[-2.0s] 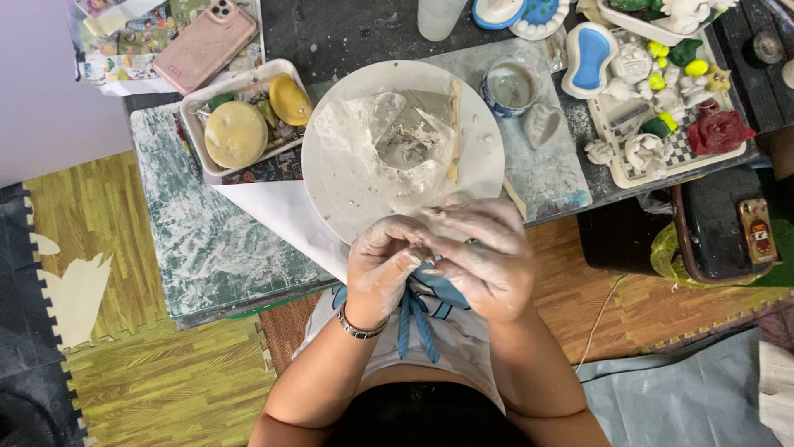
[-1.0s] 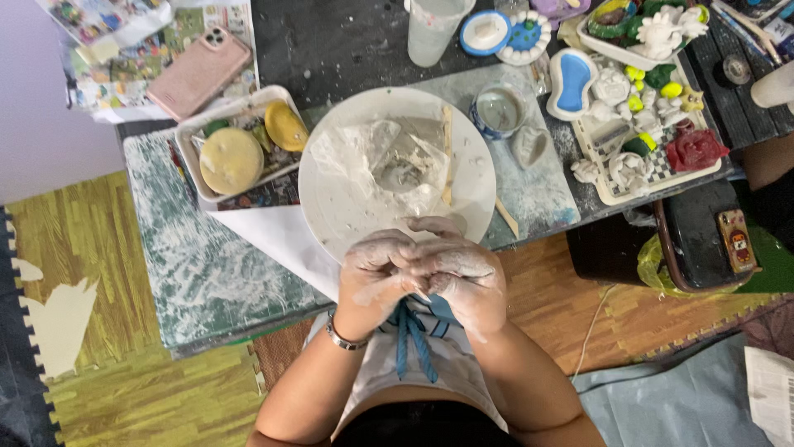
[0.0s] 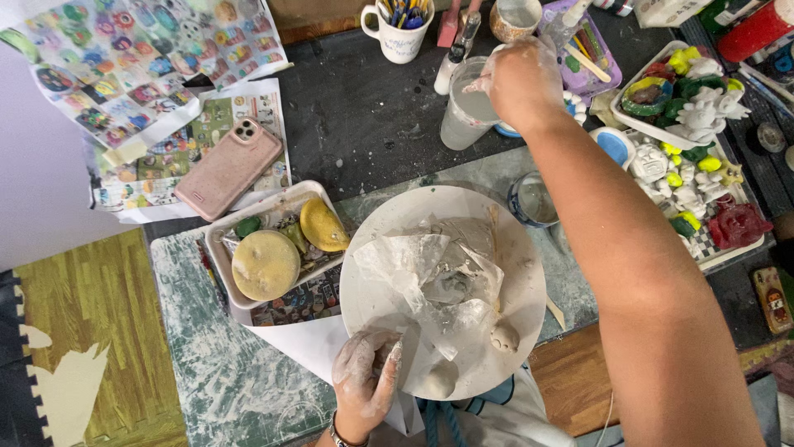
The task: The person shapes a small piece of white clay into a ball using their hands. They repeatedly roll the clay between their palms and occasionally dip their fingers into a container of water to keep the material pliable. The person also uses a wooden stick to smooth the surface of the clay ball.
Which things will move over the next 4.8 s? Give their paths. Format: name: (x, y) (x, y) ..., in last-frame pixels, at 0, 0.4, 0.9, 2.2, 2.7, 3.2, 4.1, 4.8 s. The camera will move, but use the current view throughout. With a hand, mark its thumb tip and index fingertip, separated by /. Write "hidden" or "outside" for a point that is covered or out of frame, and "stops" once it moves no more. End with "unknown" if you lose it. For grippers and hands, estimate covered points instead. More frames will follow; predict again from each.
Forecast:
left hand: (397, 350)/(390, 338) (393, 347)/(389, 334) (391, 341)/(387, 334) (327, 342)/(368, 279) (471, 422)/(450, 333) (531, 423)/(547, 381) (458, 380)/(464, 372) (460, 428)/(453, 421)
right hand: (475, 83)/(490, 79) (480, 95)/(484, 82) (481, 73)/(505, 69) (398, 398)/(380, 377) outside/(468, 333) (652, 403)/(604, 304) (471, 420)/(471, 396) outside/(469, 441)

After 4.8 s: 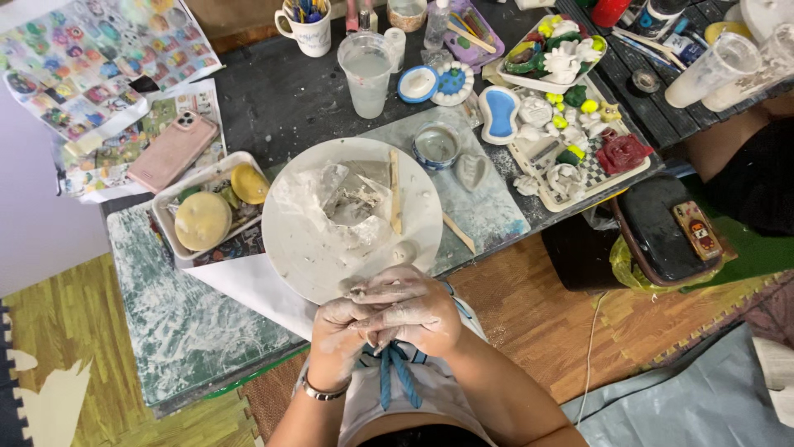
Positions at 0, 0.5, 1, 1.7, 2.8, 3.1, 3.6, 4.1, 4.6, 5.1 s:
small piece of white clay: hidden hidden (362, 289) hidden (378, 315) (380, 313) hidden hidden hidden hidden
left hand: (370, 328)/(373, 335) (380, 332)/(391, 322) (361, 300)/(375, 291) (363, 301)/(375, 297) (377, 319)/(397, 311) (384, 313)/(403, 312) (341, 288)/(382, 282) (345, 289)/(380, 287) stops
right hand: (378, 343)/(367, 322) (384, 347)/(372, 324) (391, 338)/(374, 296) (416, 319)/(420, 260) (378, 316)/(376, 300) (379, 317)/(386, 301) (387, 315)/(396, 293) (387, 303)/(383, 288) (384, 308)/(380, 291) (385, 309)/(383, 296)

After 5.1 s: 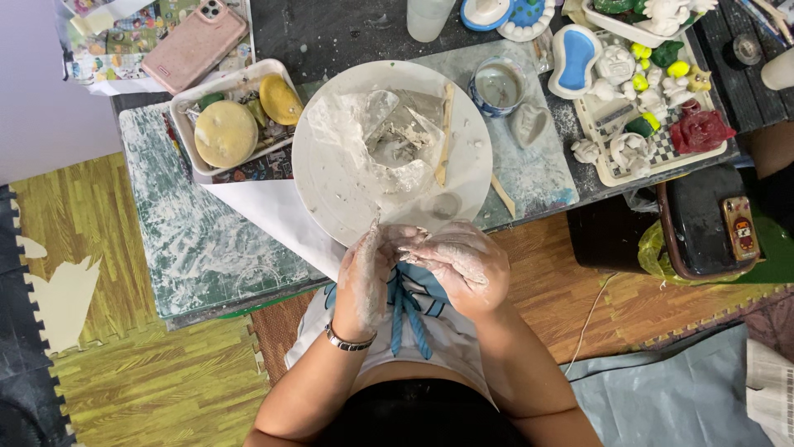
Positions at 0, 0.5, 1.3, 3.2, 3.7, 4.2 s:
left hand: (371, 228)/(409, 232) (371, 228)/(408, 233) (367, 233)/(399, 214) (430, 319)/(447, 213) (430, 294)/(455, 207) (433, 288)/(454, 197)
right hand: (420, 259)/(422, 246) (417, 257)/(414, 246) (407, 264)/(405, 253) (468, 280)/(495, 177) (498, 260)/(532, 177) (475, 298)/(509, 197)

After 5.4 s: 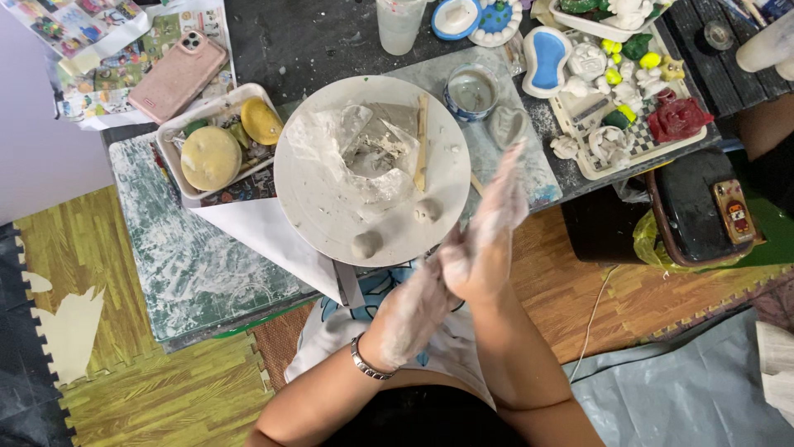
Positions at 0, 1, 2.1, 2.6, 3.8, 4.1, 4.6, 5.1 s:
left hand: (414, 263)/(459, 243) (386, 257)/(398, 232) (398, 276)/(416, 245) (356, 260)/(333, 232) (273, 257)/(315, 190) (259, 259)/(310, 190) (272, 261)/(325, 191) (274, 256)/(328, 193)
right hand: (450, 253)/(509, 163) (440, 267)/(447, 219) (414, 296)/(420, 271) (408, 251)/(411, 241) (366, 332)/(353, 279) (368, 340)/(351, 282) (371, 347)/(353, 291) (377, 341)/(363, 284)

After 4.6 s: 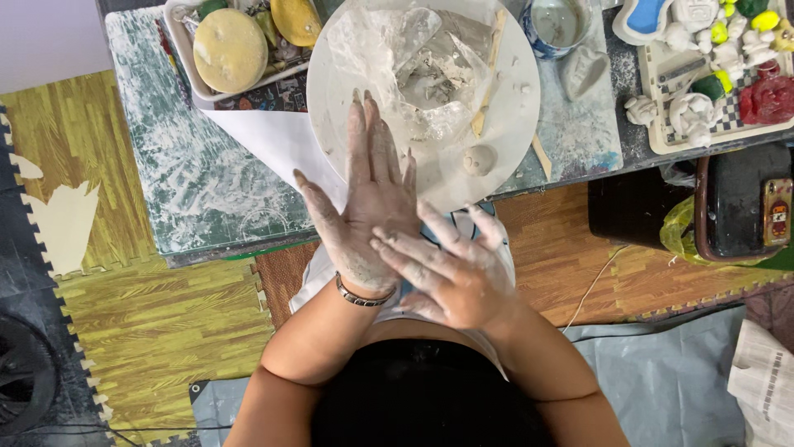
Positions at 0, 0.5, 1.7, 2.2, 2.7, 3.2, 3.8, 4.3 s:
left hand: (295, 187)/(364, 107) (297, 180)/(366, 111) (310, 183)/(377, 115) (305, 177)/(374, 112) (419, 258)/(419, 144) (500, 265)/(512, 206) (493, 258)/(507, 212) (492, 258)/(501, 226)
right hand: (394, 299)/(380, 233) (402, 293)/(391, 228) (405, 312)/(383, 242) (402, 305)/(388, 232) (451, 267)/(458, 163) (594, 167)/(577, 105) (591, 177)/(556, 104) (591, 190)/(543, 114)

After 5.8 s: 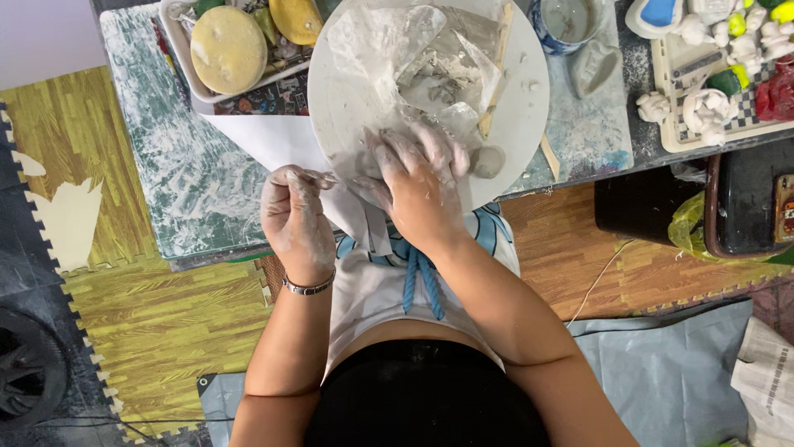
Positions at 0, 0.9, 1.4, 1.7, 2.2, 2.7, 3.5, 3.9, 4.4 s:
smooth white clay ball: (370, 164) (546, 165) (527, 172) (515, 181) (503, 186) (507, 180) (413, 218) (393, 221) (351, 230)
left hand: (296, 181)/(305, 177) (402, 191)/(402, 170) (417, 194)/(430, 166) (430, 204)/(433, 175) (442, 204)/(451, 171) (444, 226)/(437, 180) (387, 196)/(431, 199) (397, 217)/(411, 193) (352, 218)/(365, 202)
right hand: (366, 184)/(378, 143) (523, 178)/(568, 144) (504, 190)/(544, 155) (499, 199)/(529, 161) (500, 206)/(517, 171) (503, 198)/(522, 164) (513, 124)/(523, 85) (499, 74)/(525, 49) (544, 141)/(570, 109)

